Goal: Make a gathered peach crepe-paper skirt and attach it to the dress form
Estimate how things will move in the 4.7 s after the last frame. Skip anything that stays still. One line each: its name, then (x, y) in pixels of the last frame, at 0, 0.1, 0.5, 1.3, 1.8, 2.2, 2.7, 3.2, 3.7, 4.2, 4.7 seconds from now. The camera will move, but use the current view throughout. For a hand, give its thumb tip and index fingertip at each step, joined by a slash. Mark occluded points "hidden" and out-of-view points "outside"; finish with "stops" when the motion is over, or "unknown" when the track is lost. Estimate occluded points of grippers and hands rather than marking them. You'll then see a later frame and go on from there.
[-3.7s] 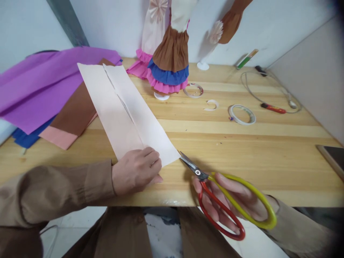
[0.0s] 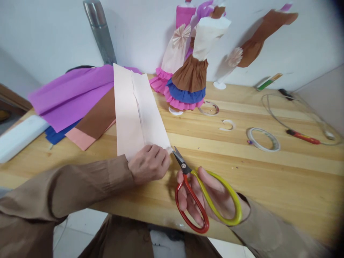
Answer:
red and yellow handled scissors: (191, 176) (190, 177) (193, 178) (200, 182) (198, 180) (200, 178) (200, 177) (199, 174) (202, 176) (199, 176) (195, 170)
folded peach crepe paper sheet: (139, 113) (139, 113) (140, 118) (140, 119) (142, 118) stops
left hand: (164, 156)/(165, 154) (165, 162)/(165, 160) (167, 168)/(172, 175) (165, 148)/(172, 159) (168, 150)/(176, 164) (168, 150)/(176, 161) (169, 150)/(178, 164) (171, 149)/(179, 164) (173, 150)/(178, 160) (177, 151)/(178, 163) (180, 151)/(179, 168)
right hand: (193, 166)/(178, 182) (193, 166)/(178, 184) (195, 166)/(180, 186) (208, 173)/(185, 188) (207, 176)/(186, 185) (203, 170)/(188, 184) (207, 162)/(187, 183) (205, 157)/(186, 179) (202, 158)/(193, 182) (203, 160)/(190, 184) (199, 155)/(188, 177)

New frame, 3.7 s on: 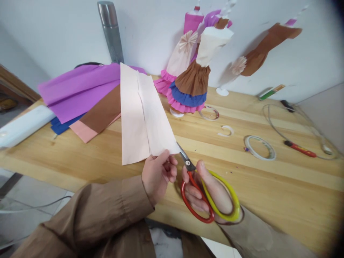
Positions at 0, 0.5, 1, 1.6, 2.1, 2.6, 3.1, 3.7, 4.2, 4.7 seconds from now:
red and yellow handled scissors: (195, 175) (193, 175) (190, 169) (189, 166) (189, 164) (188, 161) (188, 160) (187, 156) (186, 155) (185, 152)
left hand: (170, 149)/(174, 158) (174, 150)/(175, 161) (177, 151)/(175, 166) (175, 152)/(174, 167) (177, 151)/(173, 167) (173, 154)/(175, 165) (174, 155)/(176, 164) (175, 158)/(177, 164) (173, 157)/(176, 164) (174, 158)/(177, 167)
right hand: (197, 158)/(186, 180) (198, 160)/(183, 181) (195, 154)/(182, 175) (193, 152)/(180, 173) (192, 149)/(180, 170) (190, 146)/(180, 168) (191, 144)/(178, 169) (191, 138)/(178, 164) (189, 138)/(179, 166) (187, 136)/(177, 167)

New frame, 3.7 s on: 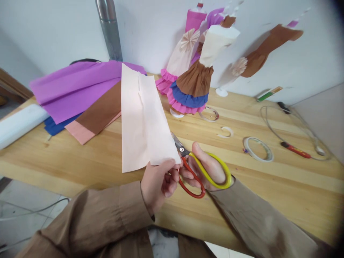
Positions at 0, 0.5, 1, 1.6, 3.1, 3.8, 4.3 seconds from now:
folded peach crepe paper sheet: (145, 118) (145, 119) (145, 119) (145, 120) (143, 128) stops
left hand: (176, 161)/(178, 167) (174, 160)/(177, 167) (176, 161)/(178, 170) (187, 166)/(177, 189) (164, 176)/(158, 137) stops
right hand: (193, 141)/(179, 167) (191, 141)/(180, 169) (189, 138)/(178, 170) (186, 136)/(180, 165) (180, 141)/(174, 167) (182, 139)/(185, 172) (182, 141)/(175, 167)

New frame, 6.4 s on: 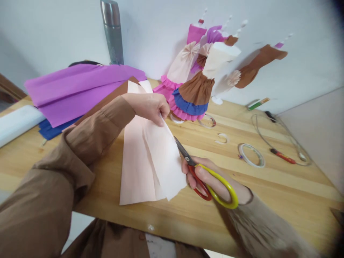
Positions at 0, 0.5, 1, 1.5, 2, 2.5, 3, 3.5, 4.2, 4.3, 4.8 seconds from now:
red and yellow handled scissors: (195, 168) (194, 169) (194, 168) (193, 168) (193, 167) (189, 165) (189, 166) (188, 164) stops
folded peach crepe paper sheet: (150, 143) (149, 145) (151, 146) (151, 147) (150, 148) (150, 148) (150, 149) (150, 150) stops
left hand: (162, 125)/(159, 122) (163, 128)/(159, 126) (162, 127)/(158, 125) (161, 127)/(158, 126) (164, 132)/(159, 130) (163, 132)/(162, 130) (159, 128)/(164, 126) (159, 125)/(159, 126) (157, 123)/(158, 125) (156, 124)/(159, 125) (156, 124)/(157, 126)
right hand: (194, 167)/(188, 174) (194, 170)/(185, 174) (193, 167)/(187, 174) (191, 173)/(191, 179) (190, 172)/(186, 176) (186, 167)/(184, 176) (186, 170)/(189, 179) (186, 164)/(182, 171) (184, 162)/(187, 173) (184, 163)/(188, 174) (181, 164)/(183, 173)

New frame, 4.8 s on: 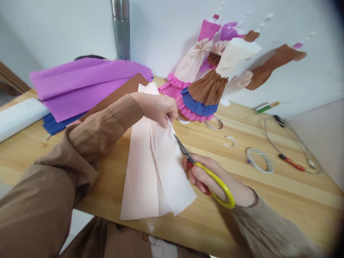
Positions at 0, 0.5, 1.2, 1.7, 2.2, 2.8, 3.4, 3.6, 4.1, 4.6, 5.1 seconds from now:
red and yellow handled scissors: (195, 165) (195, 163) (196, 164) (197, 163) (194, 158) (194, 159) (198, 157) (201, 157) stops
left hand: (162, 123)/(163, 125) (164, 123)/(162, 124) (163, 123)/(170, 125) (165, 120)/(167, 122) (165, 121)/(167, 123) (164, 120)/(172, 120) (164, 108)/(161, 110) (167, 104)/(167, 107) (166, 102)/(160, 105) (165, 115)/(165, 115) (168, 111)/(169, 115)
right hand: (190, 166)/(190, 175) (193, 161)/(187, 169) (192, 163)/(194, 174) (196, 161)/(191, 170) (193, 155)/(192, 166) (191, 156)/(192, 168) (198, 152)/(193, 164) (202, 154)/(195, 164) (202, 154)/(196, 165) (202, 153)/(196, 163) (205, 156)/(198, 166)

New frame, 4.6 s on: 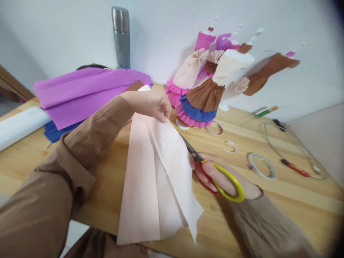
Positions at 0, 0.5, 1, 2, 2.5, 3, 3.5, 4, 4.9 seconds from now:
left hand: (164, 122)/(164, 122) (167, 118)/(168, 122) (168, 122)/(166, 123) (169, 123)/(168, 126) (169, 124)/(168, 127) (171, 127)/(168, 130) (171, 127)/(169, 132) (170, 128)/(169, 132) (167, 126)/(169, 129)
right hand: (202, 161)/(196, 171) (205, 164)/(199, 173) (206, 164)/(199, 173) (206, 166)/(201, 178) (205, 164)/(200, 177) (204, 165)/(197, 175) (206, 166)/(196, 176) (204, 162)/(194, 172) (199, 164)/(202, 169)

